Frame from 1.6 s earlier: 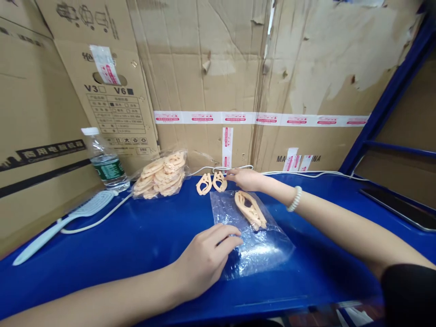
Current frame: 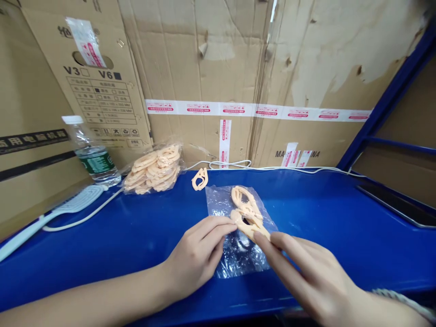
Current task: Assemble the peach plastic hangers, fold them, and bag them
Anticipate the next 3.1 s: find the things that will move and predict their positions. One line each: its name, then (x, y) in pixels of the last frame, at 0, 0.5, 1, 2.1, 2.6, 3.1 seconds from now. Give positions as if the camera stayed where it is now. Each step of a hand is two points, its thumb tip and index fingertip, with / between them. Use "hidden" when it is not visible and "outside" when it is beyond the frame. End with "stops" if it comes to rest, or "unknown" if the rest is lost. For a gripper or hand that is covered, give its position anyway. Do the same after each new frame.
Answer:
folded peach plastic hanger: (250, 226) (226, 213) (219, 207) stops
folded peach plastic hanger: (200, 179) (200, 179) (200, 179) (196, 181) (213, 174) hidden
left hand: (221, 238)/(239, 230) (219, 228)/(234, 224) (221, 231)/(236, 228) (212, 235)/(227, 233) (212, 236)/(227, 235) (216, 232)/(233, 225)
right hand: (277, 263)/(251, 239) (243, 238)/(231, 228) (233, 232)/(230, 230) (203, 180)/(197, 177) (232, 171)/(224, 167) unknown

